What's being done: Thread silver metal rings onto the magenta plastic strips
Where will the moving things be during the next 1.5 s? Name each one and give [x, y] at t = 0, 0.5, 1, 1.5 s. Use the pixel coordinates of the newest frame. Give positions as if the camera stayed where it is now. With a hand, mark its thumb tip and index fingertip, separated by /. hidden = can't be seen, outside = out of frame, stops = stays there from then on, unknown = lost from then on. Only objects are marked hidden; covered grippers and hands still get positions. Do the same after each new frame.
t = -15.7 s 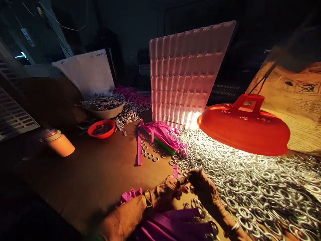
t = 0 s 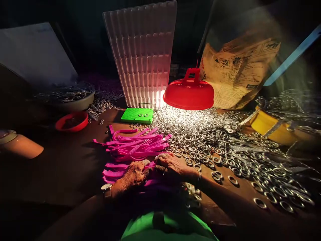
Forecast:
magenta plastic strip: [151, 165] [161, 180] hidden hidden
right hand: [156, 165]/[158, 167] [169, 178]/[166, 179] unknown

